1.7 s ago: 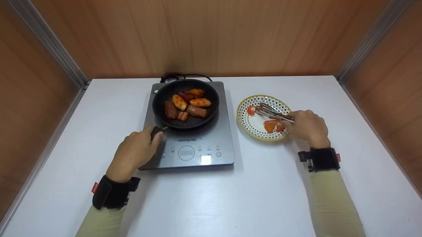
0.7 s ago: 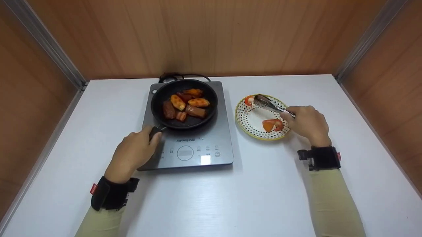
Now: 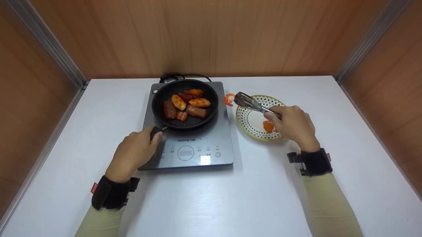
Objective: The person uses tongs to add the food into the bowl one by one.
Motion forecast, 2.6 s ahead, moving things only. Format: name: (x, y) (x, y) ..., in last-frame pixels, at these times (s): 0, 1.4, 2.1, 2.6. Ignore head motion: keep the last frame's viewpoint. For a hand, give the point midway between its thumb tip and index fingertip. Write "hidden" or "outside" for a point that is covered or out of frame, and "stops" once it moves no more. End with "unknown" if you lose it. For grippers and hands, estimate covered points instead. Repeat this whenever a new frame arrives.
metal tongs: (256, 105) (196, 117) stops
red and white shrimp: (229, 99) (172, 120) stops
right hand: (264, 116) (206, 124) stops

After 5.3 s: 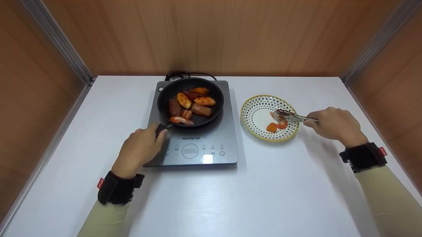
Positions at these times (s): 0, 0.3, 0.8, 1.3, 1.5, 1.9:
metal tongs: (295, 117) (296, 116) (292, 110) (268, 100) (253, 100) (216, 106)
red and white shrimp: (280, 121) (280, 120) (277, 114) (250, 106) (235, 106) (202, 116)
right hand: (302, 123) (303, 122) (300, 116) (279, 107) (263, 106) (229, 111)

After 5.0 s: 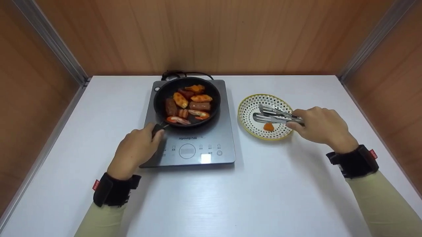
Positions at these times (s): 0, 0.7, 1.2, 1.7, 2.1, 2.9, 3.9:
metal tongs: (278, 117) (287, 126) (287, 125) (287, 125) (284, 121) (240, 109) (205, 113)
small orange food chunk: (268, 127) (268, 127) (270, 124) (270, 123) (267, 118) (220, 105) (189, 115)
right hand: (287, 121) (295, 130) (294, 130) (294, 131) (292, 127) (250, 114) (213, 116)

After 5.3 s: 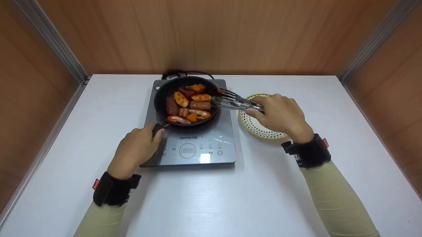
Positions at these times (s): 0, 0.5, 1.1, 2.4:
metal tongs: (236, 102) (267, 105) (274, 109) (269, 114)
right hand: (246, 108) (273, 112) (280, 115) (276, 121)

